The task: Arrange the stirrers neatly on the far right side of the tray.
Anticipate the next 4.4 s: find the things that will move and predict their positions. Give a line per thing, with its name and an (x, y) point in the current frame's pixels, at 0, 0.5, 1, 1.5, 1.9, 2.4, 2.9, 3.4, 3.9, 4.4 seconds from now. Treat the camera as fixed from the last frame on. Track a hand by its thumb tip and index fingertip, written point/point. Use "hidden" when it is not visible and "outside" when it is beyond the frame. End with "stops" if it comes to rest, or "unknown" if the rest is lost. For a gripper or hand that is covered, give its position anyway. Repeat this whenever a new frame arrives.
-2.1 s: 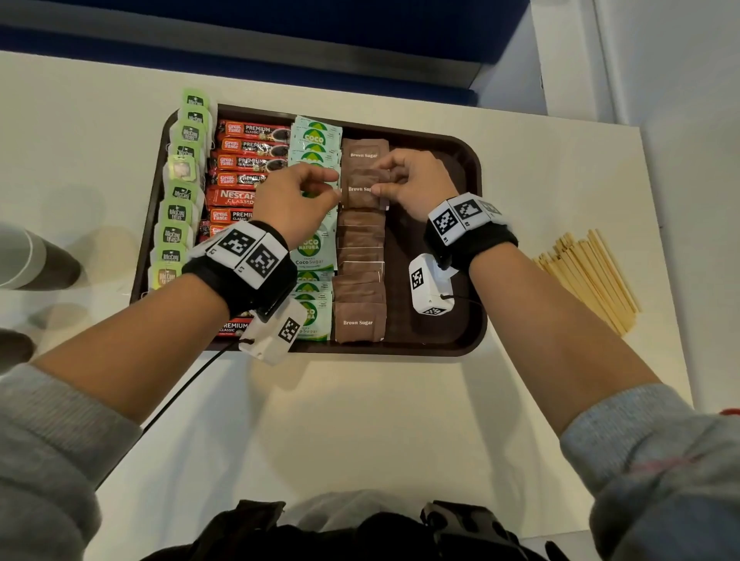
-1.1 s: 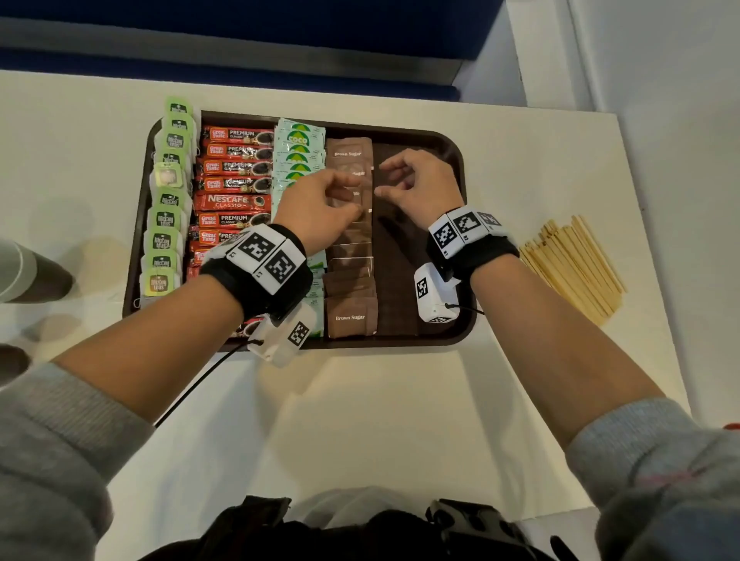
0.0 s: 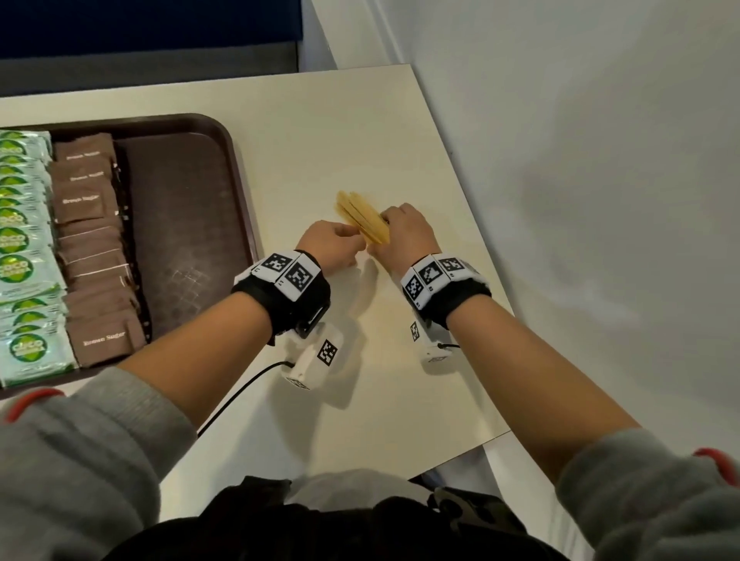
bunch of wooden stirrers: (367, 221) (349, 223) (295, 214) (97, 220) (12, 242) outside outside (42, 246) (108, 263) (162, 291)
left hand: (361, 244)/(367, 237) (355, 249)/(365, 256) (276, 157)/(256, 140) (148, 168)/(121, 158) (35, 168)/(18, 172) outside/(37, 176) (1, 171)/(11, 208) (64, 154)/(81, 181) (129, 158)/(131, 178) (193, 210)/(176, 219)
right hand: (371, 244)/(384, 218) (368, 240)/(379, 246) (308, 233)/(311, 234) (167, 242)/(175, 226) (139, 262)/(149, 239) (147, 258)/(147, 232) (131, 271)/(143, 219) (137, 266)/(155, 240) (126, 261)/(169, 260) (169, 305)/(202, 255)

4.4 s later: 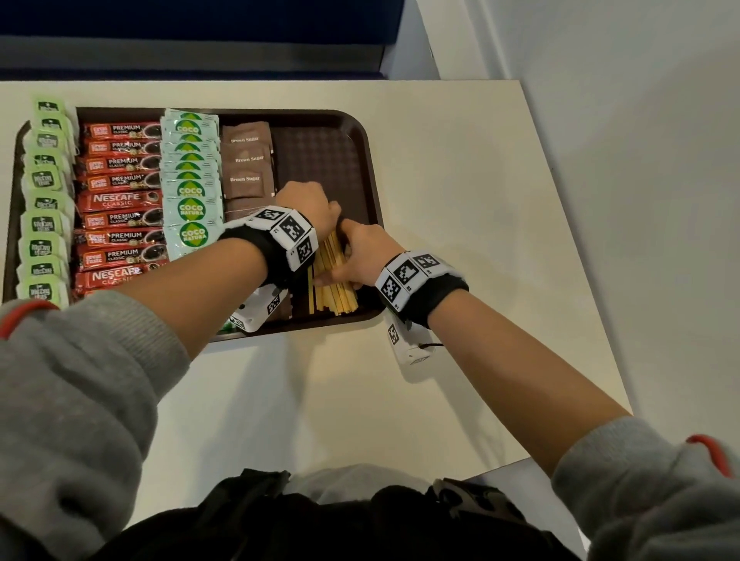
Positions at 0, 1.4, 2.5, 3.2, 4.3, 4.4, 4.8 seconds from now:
bunch of wooden stirrers: (331, 268) (339, 257) (339, 261) (340, 260) (332, 255) (333, 251) (531, 207)
dark brown serving tray: (194, 216) (194, 216) (194, 216) (194, 216) (194, 216) (194, 216) (211, 219)
left hand: (334, 199)/(312, 205) (319, 242)/(299, 207) (323, 230)/(321, 201) (336, 267)/(318, 213) (300, 258)/(293, 229) (283, 275)/(279, 250) (192, 347)/(202, 319)
right hand: (313, 282)/(335, 240) (327, 251)/(339, 192) (329, 228)/(337, 194) (336, 255)/(337, 198) (322, 265)/(314, 237) (304, 287)/(297, 264) (263, 338)/(257, 321)

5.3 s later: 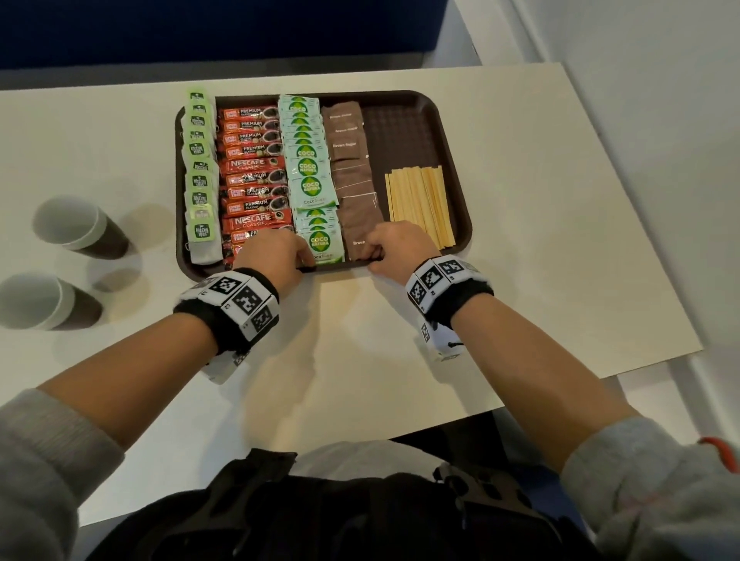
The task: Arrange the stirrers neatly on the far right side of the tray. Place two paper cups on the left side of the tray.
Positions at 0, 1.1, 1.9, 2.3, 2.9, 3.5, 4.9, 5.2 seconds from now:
dark brown serving tray: (320, 180) (476, 142) (493, 141) stops
brown paper cup with white inside: (80, 227) (80, 227) (80, 227) (80, 227) (80, 227) (80, 227) (323, 160) (359, 175)
brown paper cup with white inside: (46, 302) (46, 302) (46, 302) (46, 302) (46, 302) (46, 302) (251, 157) (327, 115)
left hand: (293, 269)/(313, 264) (472, 212)/(487, 210) (493, 207)/(503, 207) (493, 207)/(501, 205) (489, 206)/(481, 190) (238, 248)/(198, 189) (278, 178)/(239, 141) (344, 138)/(313, 98)
right hand: (374, 261)/(366, 259) (531, 210)/(521, 208) (549, 205)/(540, 203) (545, 206)/(536, 203) (513, 211)/(517, 189) (252, 235)/(260, 169) (298, 177)/(327, 137) (348, 195)/(364, 154)

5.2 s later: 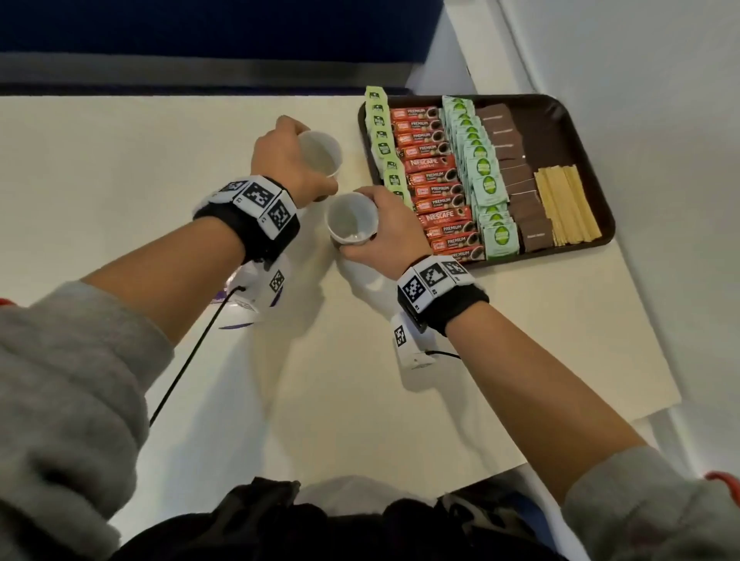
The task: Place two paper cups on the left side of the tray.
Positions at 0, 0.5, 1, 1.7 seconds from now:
brown paper cup with white inside: (351, 220) (369, 220) stops
brown paper cup with white inside: (318, 156) (356, 151) stops
left hand: (336, 182)/(302, 134) (365, 177)/(337, 128) stops
right hand: (339, 246)/(357, 198) (349, 245)/(362, 202) (355, 248)/(370, 203) (354, 246)/(373, 203)

